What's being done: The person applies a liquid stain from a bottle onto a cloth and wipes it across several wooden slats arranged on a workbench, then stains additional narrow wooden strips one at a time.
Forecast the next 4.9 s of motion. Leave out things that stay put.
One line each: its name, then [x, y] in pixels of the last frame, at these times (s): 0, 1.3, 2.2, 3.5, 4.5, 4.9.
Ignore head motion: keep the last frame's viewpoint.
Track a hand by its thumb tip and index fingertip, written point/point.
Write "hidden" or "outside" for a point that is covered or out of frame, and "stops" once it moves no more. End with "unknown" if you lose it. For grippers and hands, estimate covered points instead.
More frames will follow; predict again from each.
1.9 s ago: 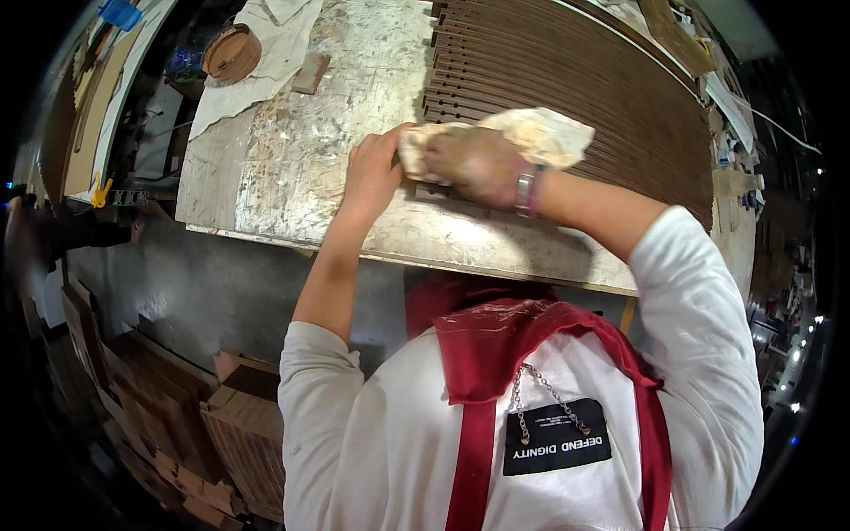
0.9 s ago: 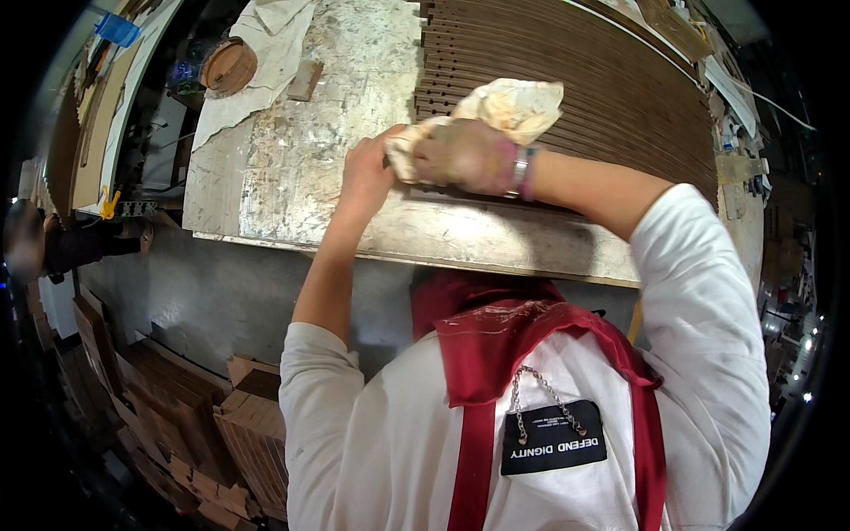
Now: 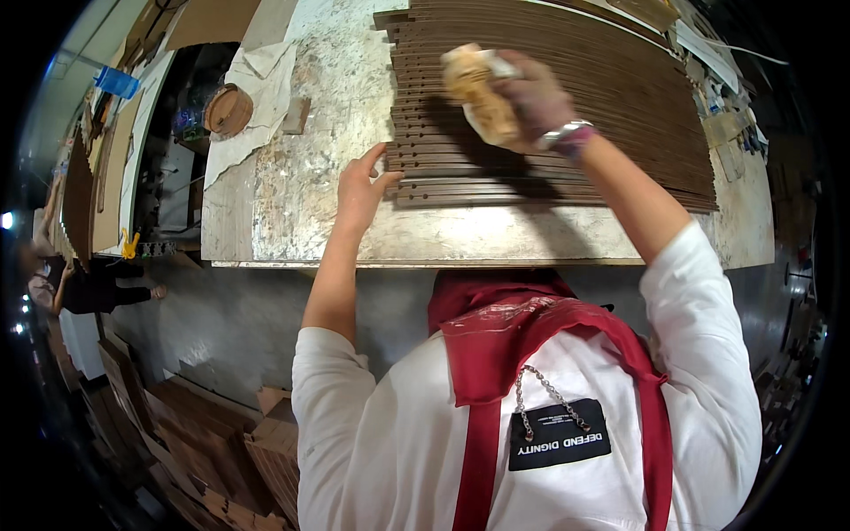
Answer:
stained cloth: [478, 93] [711, 213] [723, 208] [718, 223] [713, 219] [654, 124]
plastic bottle of yellowish liquid: [726, 126] [726, 126] [725, 123] [725, 166] [724, 126] [724, 126]
left hand: [396, 176]/[380, 146] [712, 181]/[712, 183] [721, 132]/[714, 95] [714, 163]/[732, 180] [724, 158]/[734, 140] [602, 224]/[607, 185]
right hand: [488, 76]/[482, 58] [721, 237]/[714, 221] [730, 217]/[722, 204] [728, 235]/[721, 225] [721, 232]/[710, 218] [678, 123]/[652, 112]

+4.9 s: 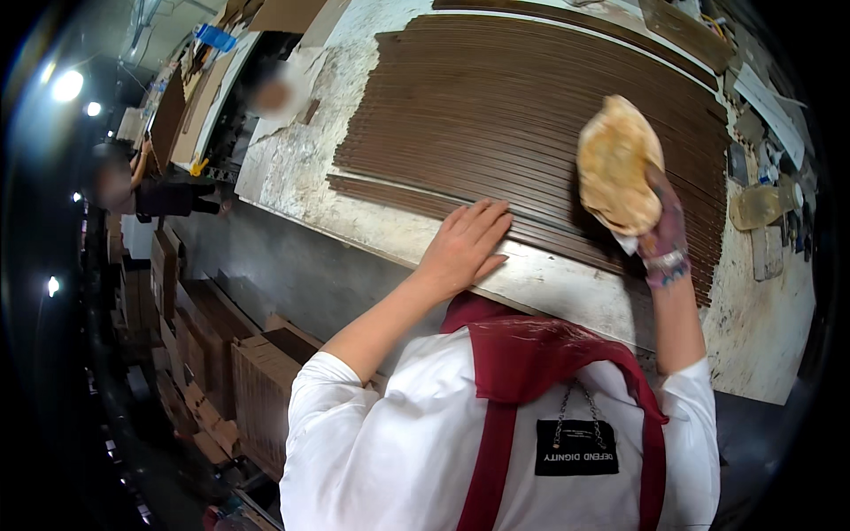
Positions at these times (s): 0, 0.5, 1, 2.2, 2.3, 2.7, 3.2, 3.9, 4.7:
stained cloth: [619, 166] [392, 173] [338, 168] [410, 86] [461, 81] [434, 174] [423, 167] [658, 178] [484, 75]
left hand: [502, 260]/[512, 220] [518, 246]/[527, 228] [518, 242]/[526, 217] [422, 219]/[399, 156] [376, 204]/[349, 153] [374, 202]/[358, 153] [365, 201]/[352, 153] [355, 46]/[353, 46] [397, 46]/[397, 38]
right hand: [649, 169]/[629, 153] [412, 190]/[403, 185] [355, 168]/[352, 162] [399, 71]/[416, 57] [445, 70]/[457, 56] [445, 203]/[439, 187] [439, 192]/[438, 189] [661, 191]/[672, 174] [493, 97]/[490, 91]

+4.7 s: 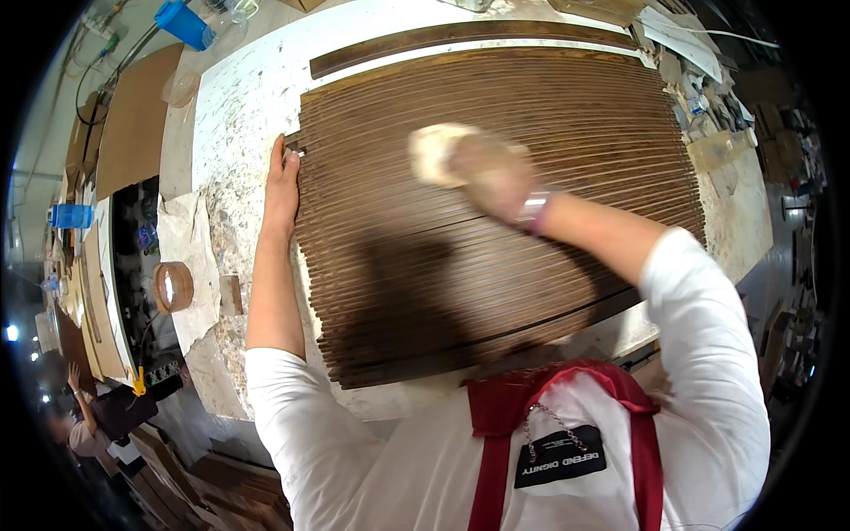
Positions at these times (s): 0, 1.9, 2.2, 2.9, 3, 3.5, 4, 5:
stained cloth: [436, 153] [524, 114] [521, 112] [522, 113] [519, 112] [516, 111] [644, 345] [629, 360]
batch of dark wooden slats: [485, 199] [485, 199] [485, 199] [485, 199] [485, 199] [485, 199] [485, 199] [529, 225]
single dark wooden slat: [471, 32] [524, 30] [560, 35] [519, 42] [512, 44] hidden hidden hidden
left hand: [293, 152]/[283, 137] [453, 44]/[434, 48] [462, 39]/[448, 48] [450, 53]/[440, 54] [447, 49]/[438, 55] [442, 83]/[432, 52] [496, 350]/[529, 299] [507, 350]/[535, 323]
right hand: [458, 177]/[454, 172] [525, 143]/[525, 132] [520, 144]/[521, 131] [520, 145]/[522, 133] [520, 147]/[521, 134] [514, 142]/[514, 128] [645, 324]/[633, 316] [639, 334]/[628, 327]

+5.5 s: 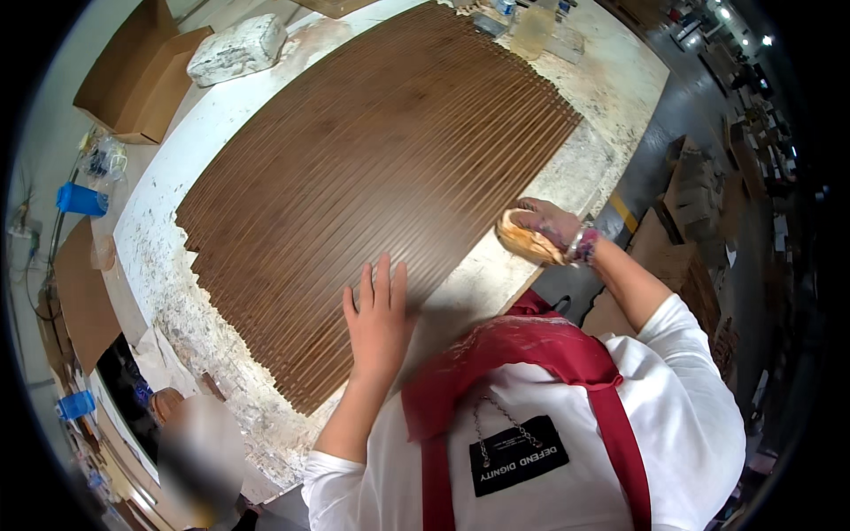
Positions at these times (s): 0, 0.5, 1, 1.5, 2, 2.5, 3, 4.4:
stained cloth: [527, 239] [403, 203] [564, 51] [566, 77] stops
batch of dark wooden slats: [372, 199] [377, 184] [375, 170] [382, 168] [346, 152] [326, 152] [318, 141] [318, 141]
small brown sanding block: [212, 388] [212, 388] [212, 388] [212, 388] [212, 388] [212, 388] [211, 378] [425, 277]
left hand: [412, 316]/[395, 266] [389, 339]/[346, 292] [390, 332]/[348, 290] [376, 347]/[323, 331] [335, 316]/[284, 295] [303, 308]/[262, 293] [213, 381]/[204, 385] [431, 298]/[438, 294]
right hand: [512, 224]/[511, 211] [412, 221]/[405, 218] [566, 54]/[568, 39] [576, 104]/[561, 94] [537, 89]/[527, 73] [521, 79]/[521, 61] [509, 207]/[496, 186] [443, 259]/[424, 253]

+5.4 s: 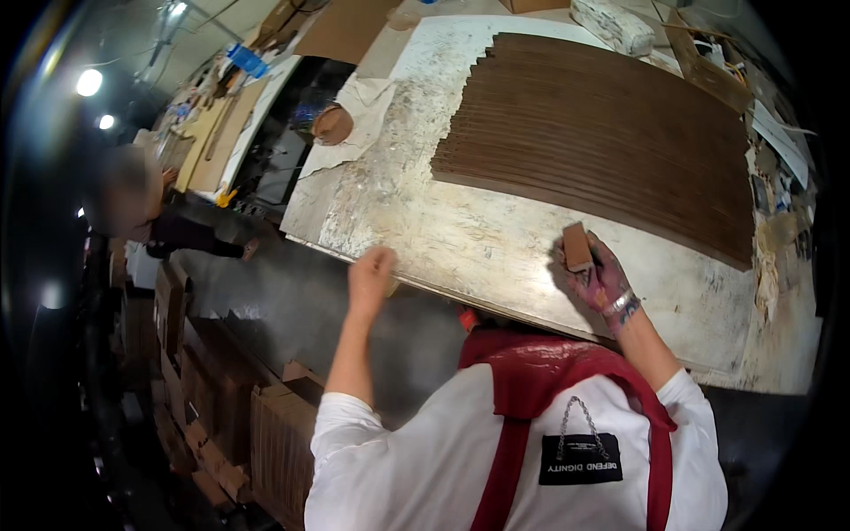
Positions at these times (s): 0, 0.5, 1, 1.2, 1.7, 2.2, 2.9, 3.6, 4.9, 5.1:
small brown sanding block: [576, 247] [448, 215] [407, 200] [409, 194] [354, 115] [312, 106] [330, 108] [338, 114] [330, 113] [352, 113]
small stirring stick: hidden [308, 128] [317, 119] [316, 122] [308, 121] [315, 123] [314, 111] hidden [324, 132] [323, 134]
left hand: [390, 255]/[389, 252] [312, 143]/[309, 142] [328, 140]/[322, 133] [328, 139]/[324, 133] [296, 115]/[298, 123] [296, 115]/[299, 124] [308, 115]/[307, 114] [316, 113]/[314, 114] [315, 121]/[314, 125] [314, 122]/[313, 127]
right hand: [589, 236]/[564, 236] [461, 201]/[445, 205] [419, 191]/[411, 188] [421, 184]/[413, 184] [366, 123]/[353, 111] [321, 120]/[311, 111] [329, 102]/[334, 107] [334, 113]/[345, 116] [336, 119]/[334, 110] [355, 121]/[354, 110]

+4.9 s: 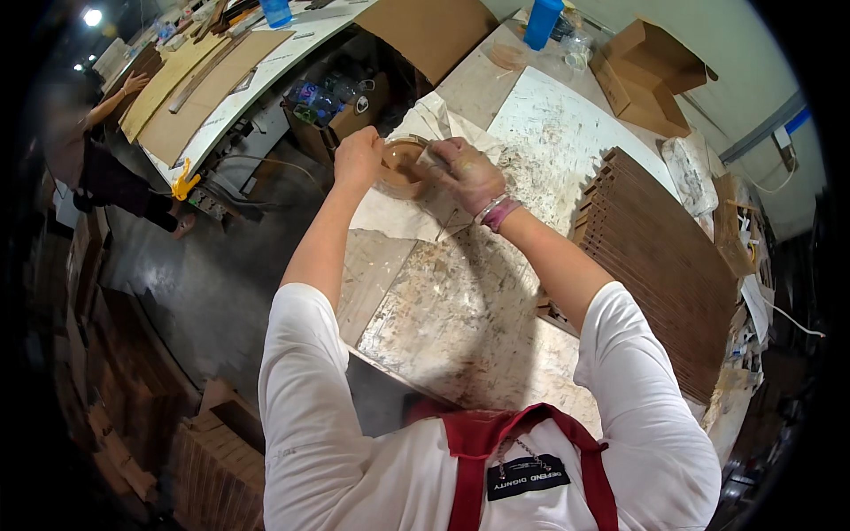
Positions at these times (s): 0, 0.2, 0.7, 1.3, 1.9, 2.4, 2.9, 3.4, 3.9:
single dark wooden slat: hidden hidden hidden hidden [657, 394] [641, 406] [645, 405] [628, 413] [561, 389]
small brown sanding block: [436, 159] [459, 170] [477, 182] [603, 350] [684, 443] [691, 424] [686, 428] [683, 407] [494, 363]
left hand: [380, 140]/[374, 143] [378, 141]/[371, 145] [382, 139]/[375, 143] [538, 242]/[536, 239] [629, 413]/[652, 392] [626, 414]/[643, 397] [630, 410]/[646, 393] [613, 419]/[632, 395] [606, 409]/[614, 391]
right hand: [433, 167]/[432, 151] [450, 178]/[451, 159] [469, 191]/[469, 174] [622, 346]/[605, 334] [692, 445]/[688, 437] [690, 425]/[692, 418] [688, 428]/[684, 429] [683, 409]/[681, 400] [498, 383]/[493, 371]

